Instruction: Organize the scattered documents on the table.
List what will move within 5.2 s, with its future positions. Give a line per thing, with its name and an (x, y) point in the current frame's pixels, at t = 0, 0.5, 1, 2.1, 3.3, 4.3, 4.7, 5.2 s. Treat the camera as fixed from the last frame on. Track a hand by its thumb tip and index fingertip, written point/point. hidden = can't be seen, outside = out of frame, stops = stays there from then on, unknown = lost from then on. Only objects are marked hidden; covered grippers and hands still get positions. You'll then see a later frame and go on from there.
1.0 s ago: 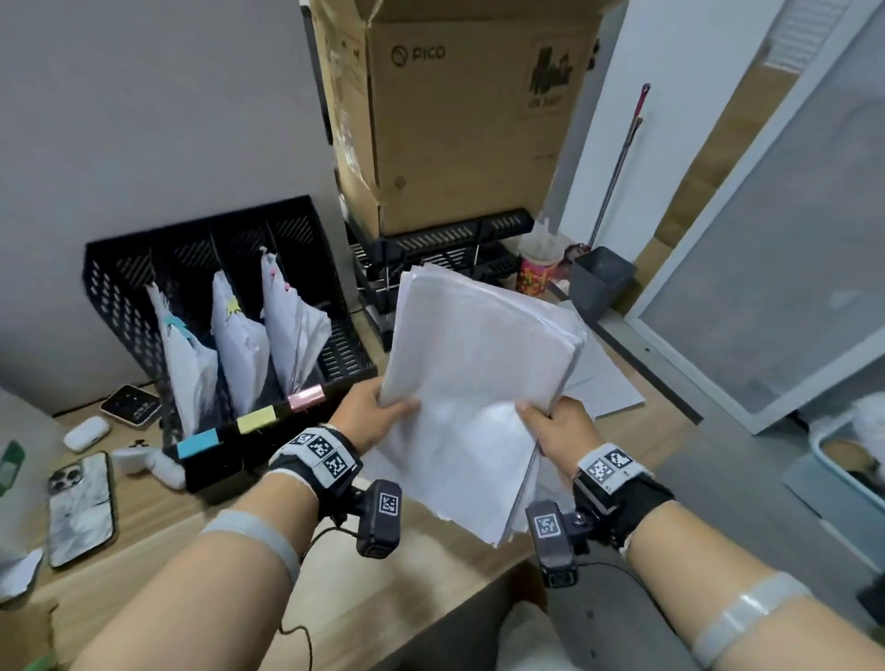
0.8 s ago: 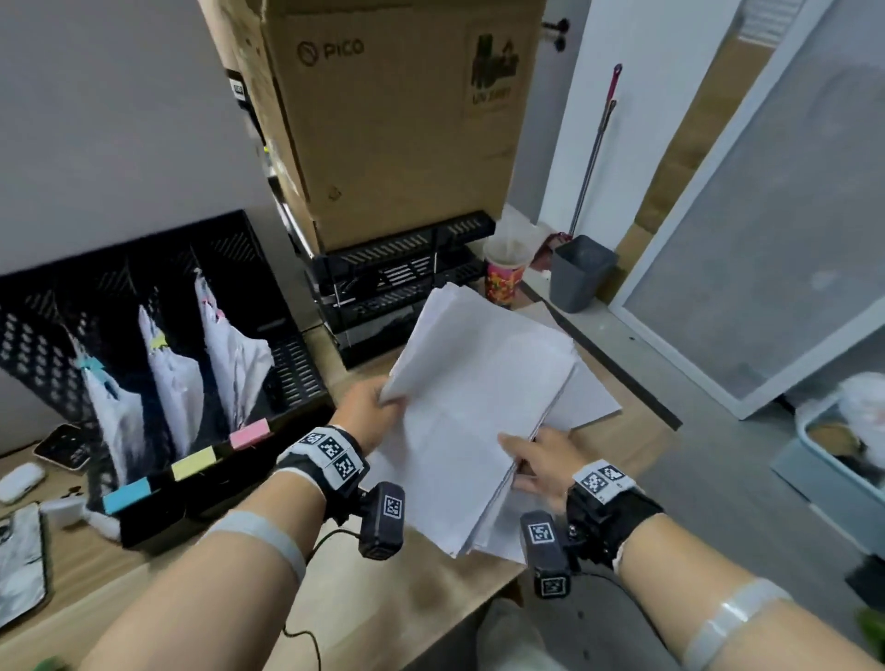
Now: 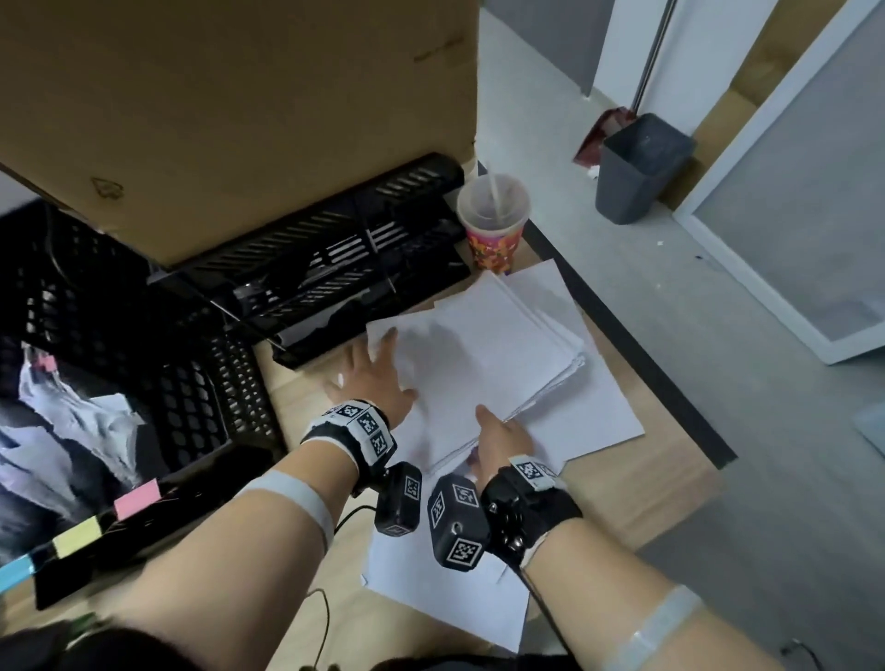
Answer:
stack of white papers: (473, 367) (460, 370) (470, 385) (442, 444) (516, 440) (440, 531) (413, 448) (392, 424)
white sheet with a pen stroke: (588, 394) (588, 394) (588, 394) (588, 394) (528, 303) (405, 380) (432, 277) (341, 242)
blank white sheet: (445, 578) (445, 578) (445, 578) (445, 578) (445, 578) outside hidden hidden
left hand: (414, 390)/(391, 328) (406, 409)/(385, 370) (400, 407)/(373, 375) (395, 450)/(394, 444) (449, 465)/(443, 468) (395, 514)/(391, 491) (339, 453)/(340, 425) (333, 446)/(324, 422)
right hand: (476, 404)/(471, 430) (487, 401)/(497, 413) (506, 408)/(559, 372) (503, 419)/(508, 387) (581, 403)/(582, 388) (496, 512)/(488, 499) (482, 436)/(526, 377) (485, 415)/(512, 348)

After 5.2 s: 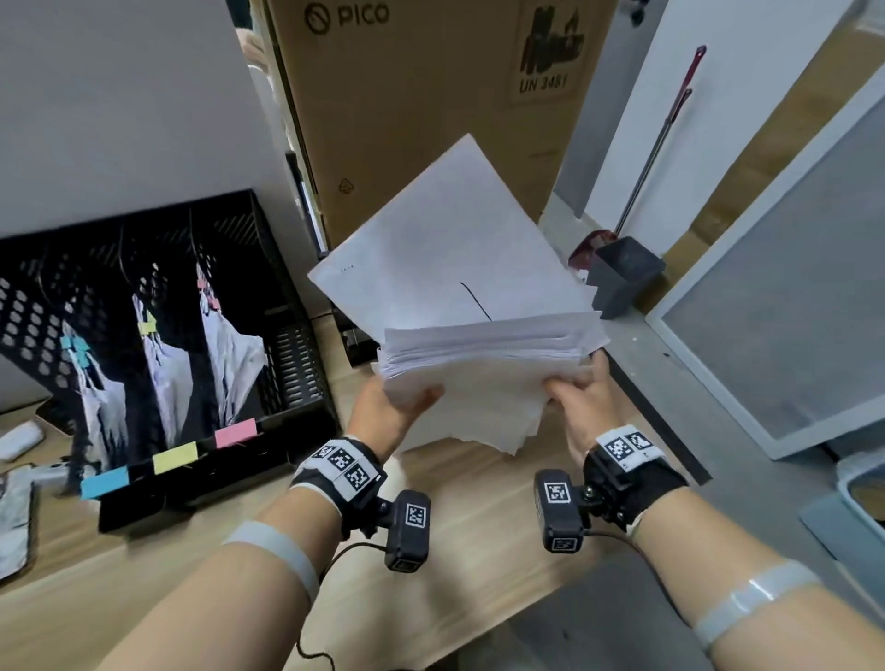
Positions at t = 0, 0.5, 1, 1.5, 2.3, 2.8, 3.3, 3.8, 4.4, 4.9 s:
stack of white papers: (481, 380) (457, 357) (422, 356) (428, 364) (497, 308) (490, 373) (487, 358) (465, 366) (362, 296) (252, 328)
white sheet with a pen stroke: (454, 256) (438, 207) (581, 240) (500, 372) (505, 341) (486, 401) (482, 378) (452, 384) (360, 309) hidden
left hand: (442, 385)/(439, 367) (404, 352)/(409, 354) (388, 343)/(386, 344) (422, 358)/(427, 355) (440, 336)/(439, 319) (475, 374)/(441, 342) (440, 352)/(440, 342) (429, 349)/(428, 346) (295, 341)/(271, 319) (224, 345)/(209, 313)
right hand: (547, 386)/(569, 341) (562, 296)/(554, 302) (659, 315)/(648, 303) (573, 419)/(563, 410) (546, 340)/(553, 310) (539, 384)/(546, 351) (540, 363)/(542, 338) (494, 418)/(498, 398) (401, 332)/(406, 336) (310, 337)/(271, 321)

